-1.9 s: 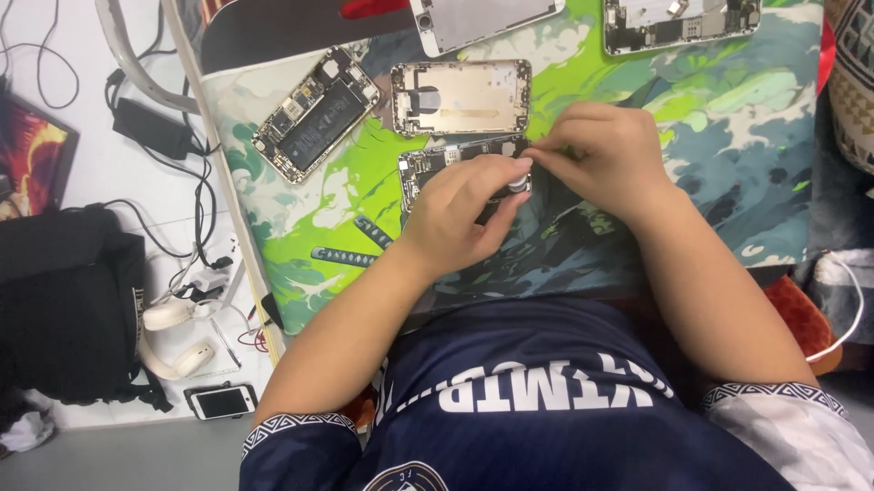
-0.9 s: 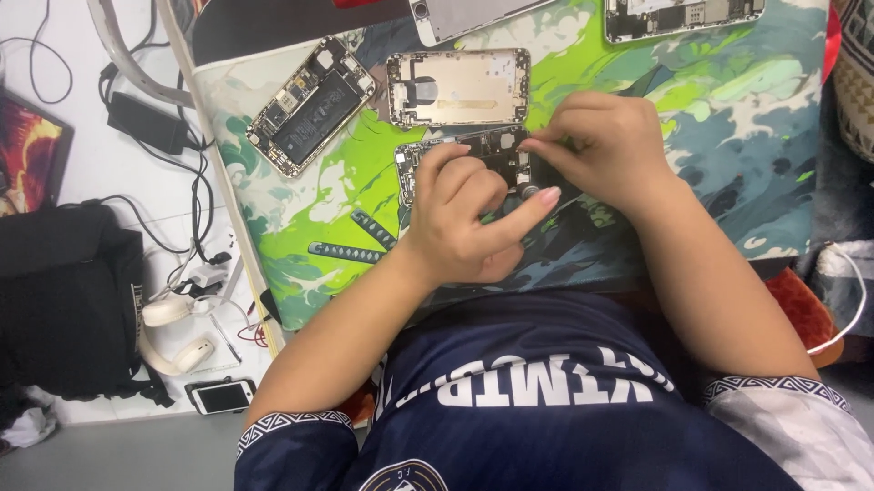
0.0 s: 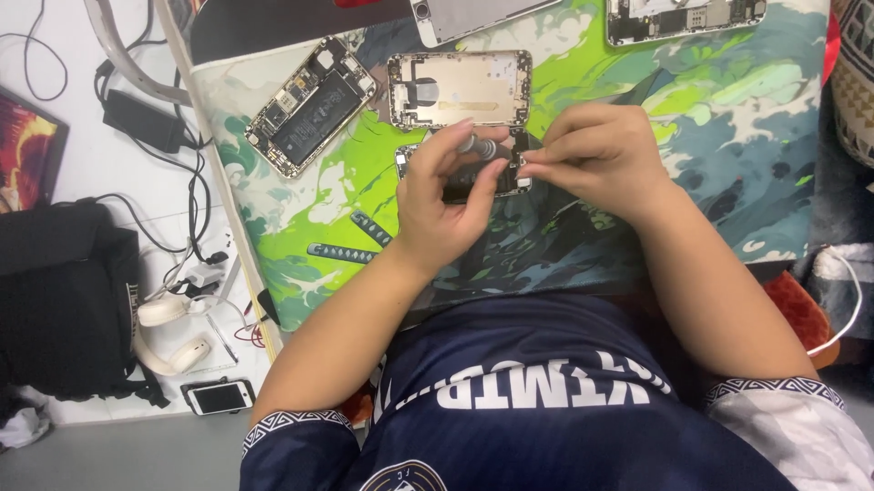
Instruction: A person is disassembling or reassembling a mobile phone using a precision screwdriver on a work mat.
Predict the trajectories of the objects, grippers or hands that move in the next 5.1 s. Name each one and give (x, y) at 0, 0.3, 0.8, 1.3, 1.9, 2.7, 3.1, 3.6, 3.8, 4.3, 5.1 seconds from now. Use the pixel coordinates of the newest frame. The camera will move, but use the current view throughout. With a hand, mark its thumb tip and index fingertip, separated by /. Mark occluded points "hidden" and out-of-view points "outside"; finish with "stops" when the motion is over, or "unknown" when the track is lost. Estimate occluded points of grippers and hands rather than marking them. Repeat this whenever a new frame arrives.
gray precision screwdriver: (485, 149) (455, 136) (376, 78) (389, 77) (438, 116) (450, 121) (413, 104) (370, 86) (383, 86) (420, 92) (434, 83)
left hand: (502, 162)/(469, 120) (474, 150)/(418, 113) (394, 98)/(363, 45) (410, 99)/(378, 44) (455, 136)/(437, 89) (459, 134)/(453, 97) (430, 113)/(400, 76) (392, 99)/(339, 60) (400, 99)/(349, 60) (401, 105)/(371, 57) (392, 95)/(385, 53)
right hand: (520, 156)/(532, 160) (521, 147)/(526, 150) (505, 133)/(517, 138) (462, 92)/(486, 96) (467, 84)/(486, 91) (472, 99)/(483, 104) (448, 102)/(467, 94) (542, 20)/(535, 81) (515, 46)/(522, 92) (479, 90)/(473, 91) (499, 70)/(499, 94)

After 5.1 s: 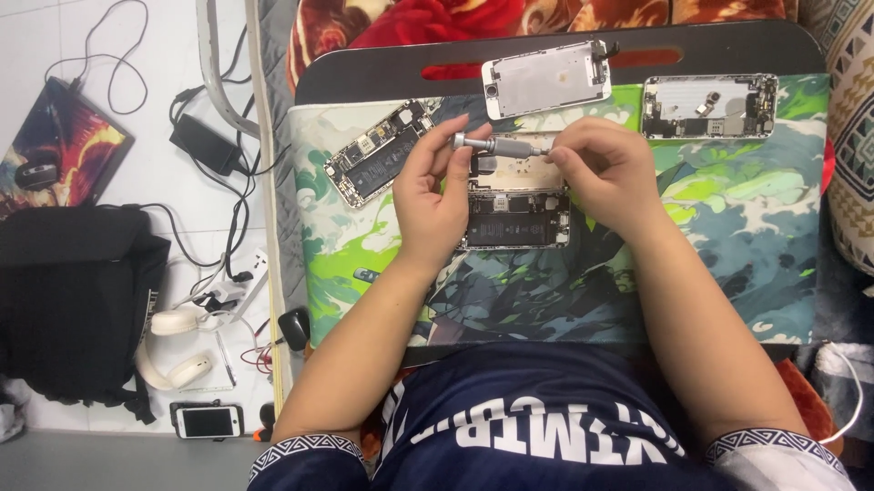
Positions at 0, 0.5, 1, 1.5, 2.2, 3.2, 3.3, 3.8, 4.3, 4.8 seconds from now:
right hand: (552, 142)/(549, 161) (587, 136)/(551, 177) (581, 134)/(555, 181) (558, 137)/(548, 167) (547, 152)/(546, 149) (548, 147)/(549, 148) (554, 135)/(551, 156) (554, 136)/(551, 156) (554, 135)/(550, 166) (546, 147)/(545, 142)

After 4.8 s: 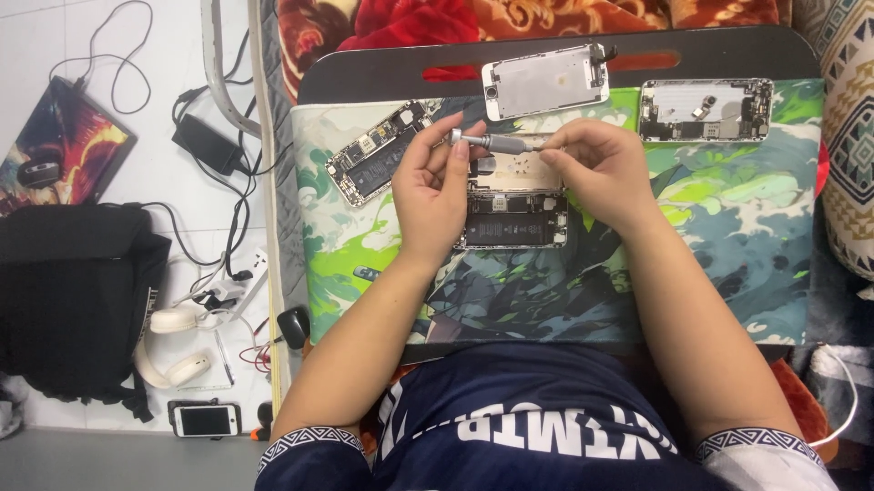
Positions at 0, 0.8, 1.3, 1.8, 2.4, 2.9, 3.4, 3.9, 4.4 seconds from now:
gray precision screwdriver: (497, 143) (519, 125) (513, 138) (517, 135) (498, 159) (434, 155) (490, 156) (495, 151) (501, 151)
left hand: (464, 146)/(463, 119) outside unknown
right hand: (543, 148)/(543, 144) (558, 139)/(550, 149) (551, 150)/(545, 160) (558, 146)/(551, 156) (528, 193)/(529, 192) (603, 169)/(611, 179) (529, 271)/(544, 182) (533, 255)/(546, 193) (532, 238)/(551, 185)

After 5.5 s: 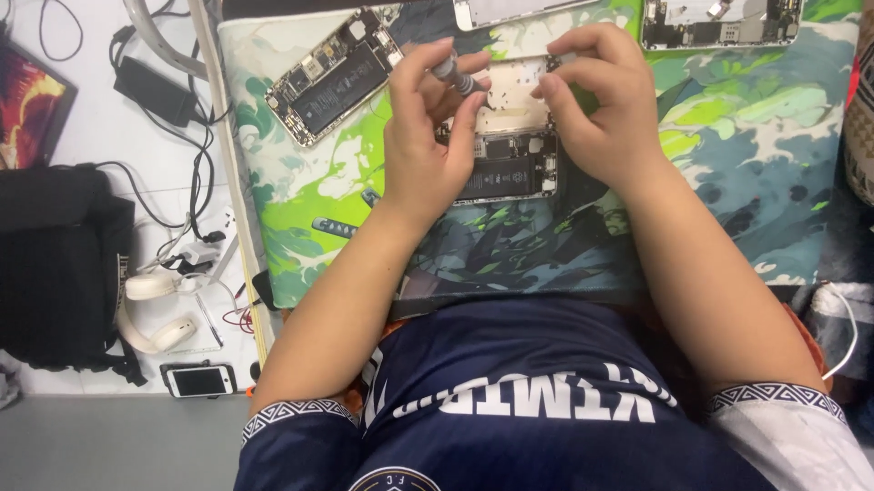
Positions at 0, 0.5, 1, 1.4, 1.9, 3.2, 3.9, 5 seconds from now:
gray precision screwdriver: (459, 79) (453, 61) (453, 71) (451, 72) (457, 76) (459, 85) (541, 138) (589, 164)
left hand: (476, 98)/(449, 54) (472, 80)/(444, 34) (471, 89)/(438, 50) (468, 90)/(434, 51) (478, 96)/(447, 54) (481, 104)/(445, 61) (558, 156)/(547, 115) (598, 168)/(607, 155)
right hand: (544, 76)/(539, 90) (523, 93)/(529, 93) (494, 98)/(504, 103) (494, 99)/(503, 105) (493, 98)/(504, 102) (534, 102)/(539, 82) (546, 135)/(576, 139) (579, 133)/(576, 136)

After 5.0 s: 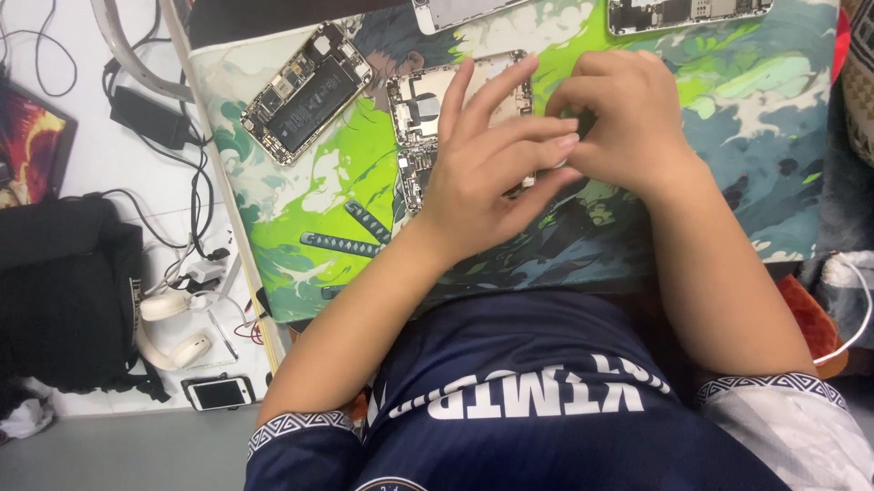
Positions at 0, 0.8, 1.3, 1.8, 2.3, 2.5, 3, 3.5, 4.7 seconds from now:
gray precision screwdriver: (557, 161) hidden hidden (430, 62) (442, 77) (463, 88) stops
left hand: (568, 164)/(574, 151) (561, 170)/(562, 140) (553, 156)/(569, 123) (446, 80)/(407, 28) (454, 96)/(425, 44) (467, 106)/(451, 60) (465, 104)/(447, 61) (467, 106)/(448, 64) (474, 112)/(451, 69)
right hand: (555, 125)/(553, 129) (549, 127)/(553, 128) (562, 121)/(557, 125) (518, 132)/(554, 129) (494, 110)/(507, 99) (487, 101)/(495, 104) (487, 103)/(490, 99) stops

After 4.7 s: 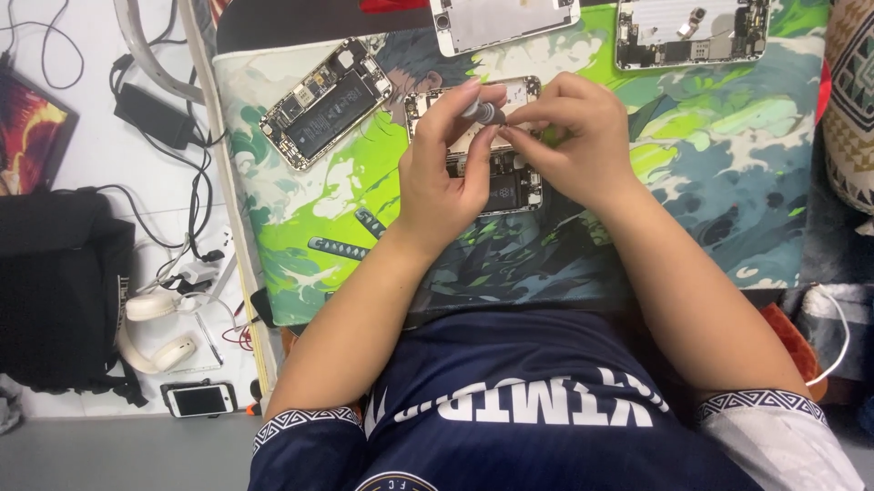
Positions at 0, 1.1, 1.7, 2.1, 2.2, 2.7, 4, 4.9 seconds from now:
gray precision screwdriver: (483, 112) (539, 163) hidden hidden hidden hidden (468, 90) (490, 112)
left hand: (491, 130)/(475, 88) (538, 180)/(555, 144) (556, 190)/(570, 193) (571, 200)/(577, 193) (587, 192)/(579, 190) (553, 179)/(574, 182) (480, 110)/(463, 58) (491, 125)/(495, 93)
right hand: (499, 125)/(506, 116) (556, 141)/(551, 136) (628, 97)/(656, 127) (566, 110)/(580, 131) (576, 99)/(592, 121) (586, 92)/(599, 117) (550, 138)/(559, 141) (506, 122)/(504, 126)

